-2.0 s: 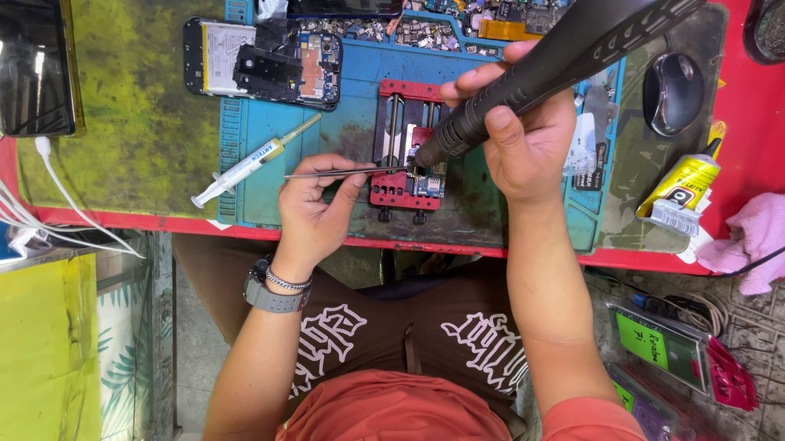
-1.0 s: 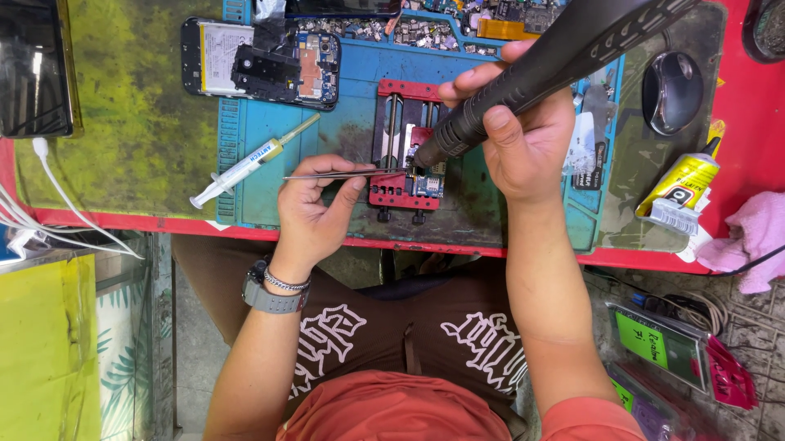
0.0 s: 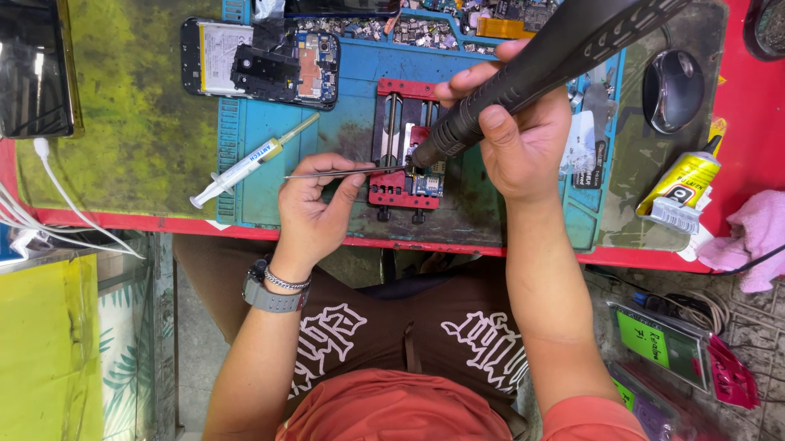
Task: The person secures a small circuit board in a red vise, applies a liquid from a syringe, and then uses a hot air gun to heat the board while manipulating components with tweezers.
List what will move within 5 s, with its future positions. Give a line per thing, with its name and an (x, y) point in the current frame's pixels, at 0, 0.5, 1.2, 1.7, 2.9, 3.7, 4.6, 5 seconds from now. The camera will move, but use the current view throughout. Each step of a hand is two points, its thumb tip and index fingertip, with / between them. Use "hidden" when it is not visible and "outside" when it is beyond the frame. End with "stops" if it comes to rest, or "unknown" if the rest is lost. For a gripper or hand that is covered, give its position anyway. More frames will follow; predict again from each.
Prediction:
black hot air gun: (537, 67) (534, 70) (619, 32) (601, 36) (590, 42) (569, 85) (554, 78) (546, 81)
metal tweezers: (342, 173) (340, 174) (314, 159) (313, 133) (306, 157) (328, 203) (346, 181) (348, 178)
left hand: (358, 175)/(352, 166) (356, 175)/(350, 167) (331, 161)/(318, 153) (327, 135)/(319, 127) (322, 159)/(312, 149) (348, 205)/(341, 197) (360, 184)/(356, 175) (361, 181)/(357, 174)
right hand: (490, 111)/(500, 55) (490, 111)/(500, 57) (596, 42)/(599, 10) (569, 42)/(596, 6) (566, 46)/(586, 8) (568, 100)/(554, 62) (542, 86)/(544, 56) (522, 92)/(526, 64)

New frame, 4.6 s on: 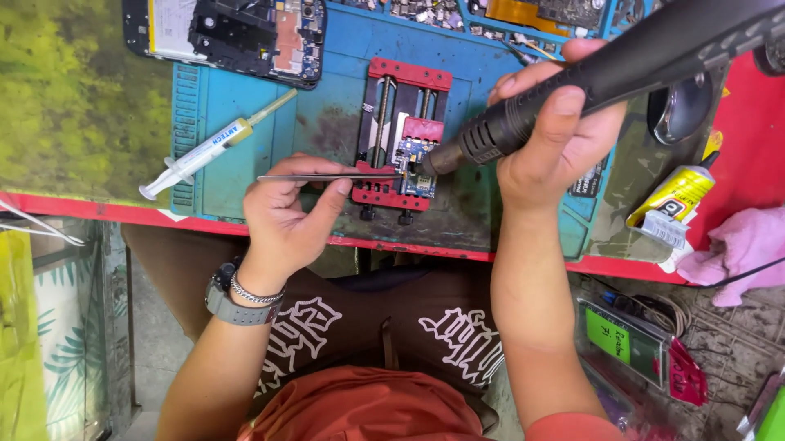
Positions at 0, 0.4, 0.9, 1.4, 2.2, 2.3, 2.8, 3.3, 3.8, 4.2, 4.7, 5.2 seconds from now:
black hot air gun: (583, 86) (576, 90) (576, 91) (571, 91) (566, 94) (566, 95) (564, 99) (563, 102) stops
right hand: (571, 95)/(572, 57) (549, 101)/(553, 65) (548, 97)/(553, 63) (540, 97)/(548, 64) (535, 103)/(543, 67) (533, 105)/(541, 67) (528, 111)/(536, 69) (526, 118)/(530, 74) (518, 127)/(527, 80) stops

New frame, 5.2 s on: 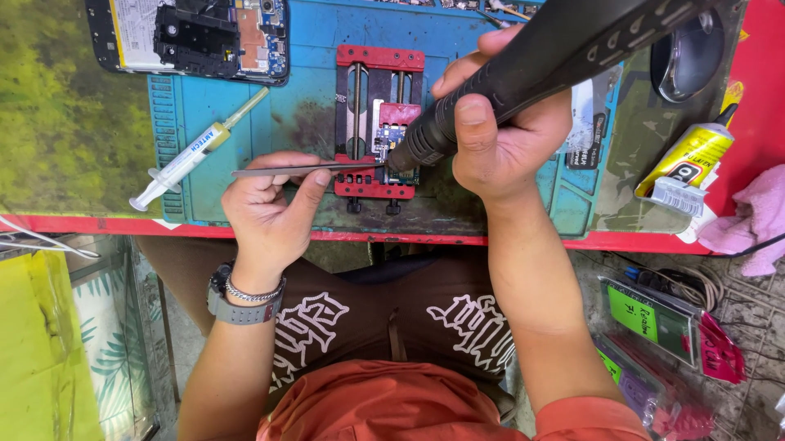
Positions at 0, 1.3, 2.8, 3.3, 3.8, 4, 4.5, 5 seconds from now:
right hand: (470, 100)/(483, 48) (467, 102)/(482, 49) (459, 116)/(474, 63) (461, 114)/(477, 59) (463, 111)/(479, 56) (464, 109)/(479, 54) (458, 114)/(474, 61) (458, 113)/(473, 62)

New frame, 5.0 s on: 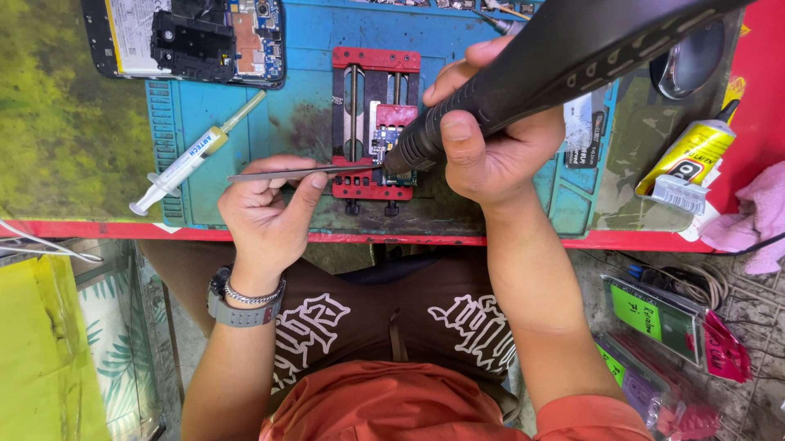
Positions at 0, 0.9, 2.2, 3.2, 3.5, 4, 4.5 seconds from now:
black hot air gun: (512, 85) (521, 75) (520, 71) (518, 73) (519, 73) (515, 76) (523, 72)
right hand: (452, 114)/(468, 62) (465, 105)/(481, 50) (467, 100)/(484, 48) (462, 103)/(479, 49) (463, 102)/(480, 51) (460, 105)/(478, 51) (470, 98)/(484, 46)

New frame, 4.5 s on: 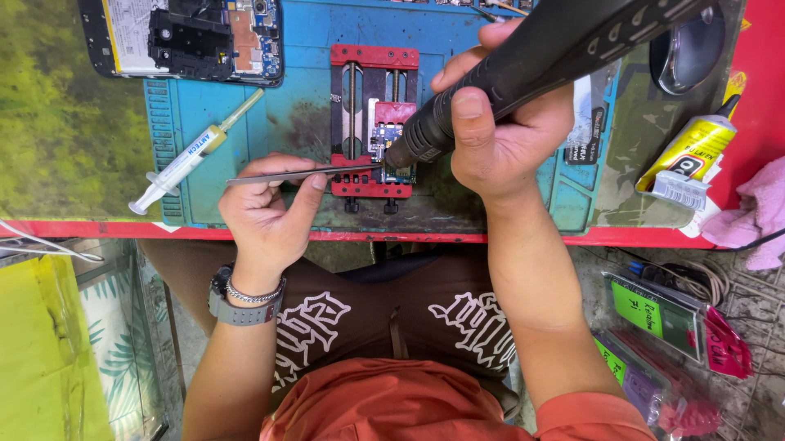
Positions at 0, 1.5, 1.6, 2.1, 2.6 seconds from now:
right hand: (466, 94)/(480, 42) (472, 79)/(493, 34) (468, 83)/(491, 36) (471, 91)/(480, 44) (465, 98)/(472, 52)

